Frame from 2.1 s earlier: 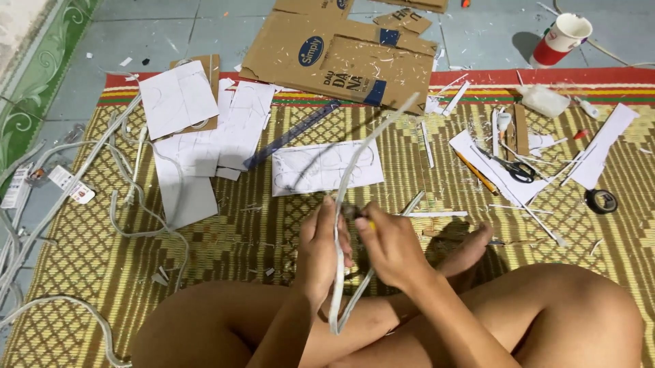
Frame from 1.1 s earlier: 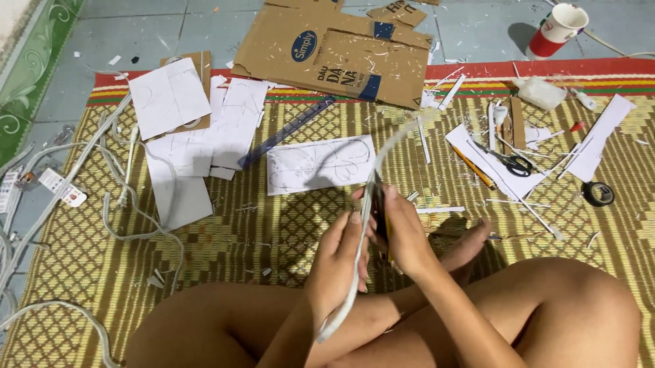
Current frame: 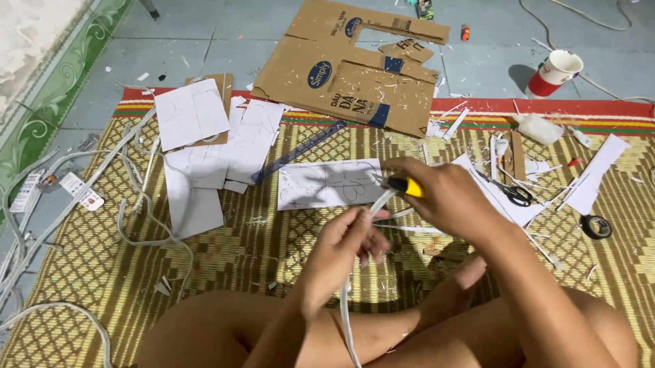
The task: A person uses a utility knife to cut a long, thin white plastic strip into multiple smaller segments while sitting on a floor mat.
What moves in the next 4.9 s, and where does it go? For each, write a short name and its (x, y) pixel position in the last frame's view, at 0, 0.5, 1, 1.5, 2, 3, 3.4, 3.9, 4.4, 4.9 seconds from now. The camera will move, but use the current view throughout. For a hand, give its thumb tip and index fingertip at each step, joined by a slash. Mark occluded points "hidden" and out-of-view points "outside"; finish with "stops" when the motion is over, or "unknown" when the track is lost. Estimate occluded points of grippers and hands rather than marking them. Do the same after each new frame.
long thin white plastic strip: (368, 215) (373, 204) (345, 216) (354, 224) (352, 225) (363, 220) (364, 221) stops
yellow and black utility knife: (409, 187) (389, 192) (381, 240) (374, 245) (376, 241) (377, 241) (379, 246) (385, 241) (385, 240) (375, 244)
left hand: (367, 218)/(389, 214) (368, 236)/(380, 238) (337, 224)/(356, 235) (342, 224)/(361, 243) (341, 230)/(354, 248) (357, 222)/(367, 242) (356, 229)/(371, 245) (354, 231)/(364, 251) (358, 238)/(373, 247) (356, 224)/(368, 241)
right hand: (408, 192)/(390, 162) (363, 197)/(361, 170) (366, 241)/(380, 242) (361, 243)/(376, 247) (363, 242)/(382, 241) (377, 240)/(380, 256) (370, 244)/(380, 240) (374, 242)/(380, 236) (379, 238)/(379, 235) (376, 244)/(375, 265)

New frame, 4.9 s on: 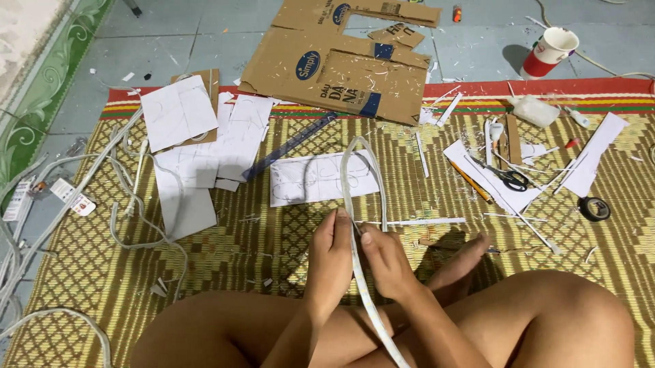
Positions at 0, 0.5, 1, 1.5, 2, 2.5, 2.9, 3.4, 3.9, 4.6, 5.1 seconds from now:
yellow and black utility knife: (364, 234) (369, 236) (375, 230) (370, 235) (370, 239) (372, 235) (368, 231) (369, 235) (369, 235) (394, 216) (372, 234)
left hand: (344, 216)/(357, 232) (343, 219)/(361, 234) (349, 225)/(368, 237) (341, 221)/(354, 234) (342, 220)/(358, 234) (346, 227)/(366, 242) (345, 219)/(359, 237) (347, 223)/(364, 232) (345, 227)/(365, 238) (347, 222)/(358, 246) (344, 217)/(357, 229)
right hand: (365, 235)/(366, 256) (360, 235)/(371, 233) (367, 229)/(368, 223) (364, 236)/(368, 244) (360, 236)/(369, 237) (367, 234)/(362, 232) (364, 232)/(362, 244) (362, 233)/(364, 245) (361, 235)/(360, 234) (402, 214)/(380, 226) (360, 231)/(369, 237)

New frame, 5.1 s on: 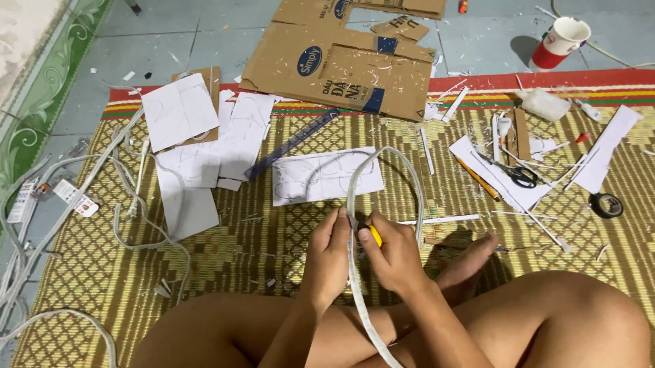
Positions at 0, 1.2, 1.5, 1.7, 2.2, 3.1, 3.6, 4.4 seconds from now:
long thin white plastic strip: (351, 211) (358, 213) (356, 211) (356, 212) (357, 213) (356, 213) (365, 218) (362, 216)
yellow and black utility knife: (375, 235) (380, 231) (378, 235) (378, 236) (380, 236) (377, 239) (387, 225) (385, 241)
left hand: (345, 218)/(359, 230) (354, 228)/(360, 240) (350, 220)/(362, 237) (348, 223)/(364, 241) (352, 222)/(363, 233) (350, 227)/(361, 236) (360, 238)/(372, 244) (356, 224)/(367, 235)
right hand: (362, 232)/(371, 238) (369, 227)/(378, 240) (366, 232)/(375, 241) (365, 233)/(376, 240) (367, 231)/(377, 245) (363, 235)/(376, 247) (376, 219)/(384, 236) (371, 236)/(383, 247)

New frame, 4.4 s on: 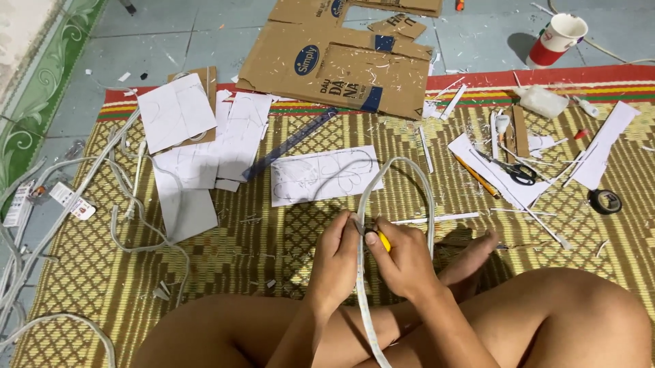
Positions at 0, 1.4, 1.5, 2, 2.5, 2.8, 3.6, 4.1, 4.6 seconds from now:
long thin white plastic strip: (360, 216) (360, 220) (360, 220) (357, 219) (359, 219) (358, 220) (368, 215) (402, 177) (436, 137)
yellow and black utility knife: (384, 240) (381, 242) (381, 242) (379, 242) (379, 242) (377, 242) (405, 229) (461, 153) (556, 89)
left hand: (354, 224)/(365, 235) (356, 232)/(364, 243) (355, 235)/(365, 243) (351, 231)/(366, 234) (352, 229)/(364, 247) (353, 233)/(366, 247) (367, 242)/(378, 247) (380, 258)/(386, 268) (353, 237)/(354, 238)
right hand: (369, 236)/(381, 247) (367, 237)/(375, 246) (367, 237)/(375, 245) (364, 238)/(376, 250) (364, 238)/(374, 246) (365, 240)/(373, 245) (392, 219)/(372, 209) (424, 140)/(411, 122) (522, 70)/(520, 42)

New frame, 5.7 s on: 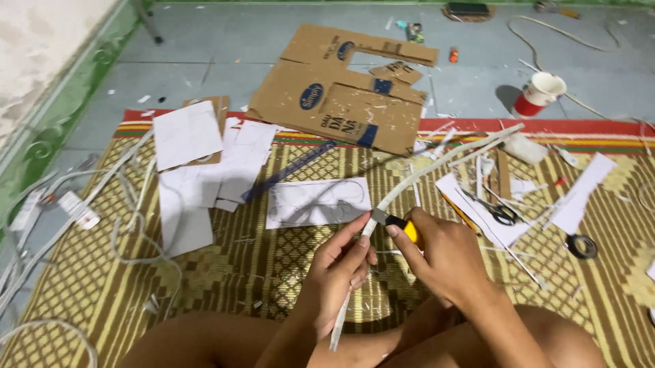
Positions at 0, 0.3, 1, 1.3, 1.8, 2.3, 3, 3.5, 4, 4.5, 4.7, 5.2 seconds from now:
long thin white plastic strip: (401, 188) (402, 189) (399, 195) (397, 197) (399, 199) (390, 201) (393, 202) (401, 206) (389, 208) (415, 190) (412, 193) (394, 201)
yellow and black utility knife: (408, 230) (404, 240) (410, 245) (403, 252) (411, 251) (423, 247) (401, 254) (409, 257) (477, 224) (444, 238) (444, 238) (432, 224)
left hand: (364, 243)/(371, 216) (369, 245)/(377, 221) (359, 261)/(372, 234) (361, 258)/(377, 230) (364, 264)/(380, 236) (349, 266)/(362, 236) (357, 265)/(373, 240) (359, 273)/(378, 245) (342, 263)/(358, 240) (372, 247)/(390, 224) (378, 248)/(393, 222) (363, 232)/(380, 215)
right hand: (395, 231)/(417, 239) (389, 241)/(418, 249) (393, 246)/(416, 255) (386, 252)/(415, 262) (394, 251)/(424, 257) (407, 246)/(416, 257) (384, 254)/(413, 259) (389, 257)/(422, 264) (461, 220)/(451, 220) (401, 235)/(408, 210) (406, 233)/(405, 214) (399, 219)/(398, 202)

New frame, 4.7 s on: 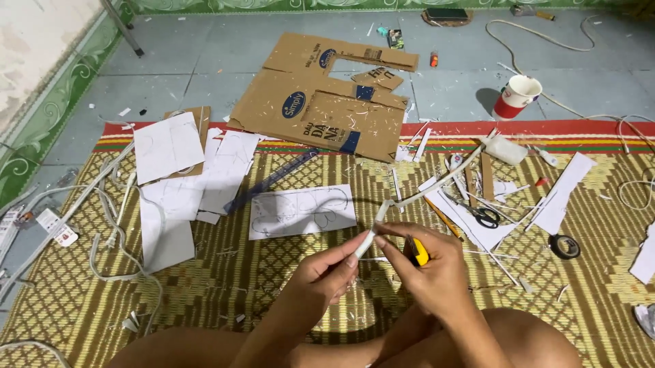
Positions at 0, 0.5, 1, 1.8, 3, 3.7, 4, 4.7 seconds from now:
long thin white plastic strip: (386, 206) (369, 214) (381, 175) (270, 195) (334, 240) (375, 225) (362, 218) (340, 187)
yellow and black utility knife: (419, 251) (408, 237) (408, 195) (369, 251) (357, 243) (403, 219) (393, 214) (395, 205)
left hand: (353, 264)/(369, 236) (339, 248)/(357, 228) (325, 255)/(346, 250) (298, 233)/(303, 228) (227, 208)/(233, 209) (309, 248)/(311, 239) (307, 252)/(313, 244) (316, 248)/(324, 246)
right hand: (380, 247)/(379, 228) (375, 233)/(374, 215) (382, 183)/(386, 165) (338, 261)/(334, 255) (332, 256)/(333, 243) (375, 241)/(374, 232) (361, 228)/(366, 225) (359, 205)/(362, 190)

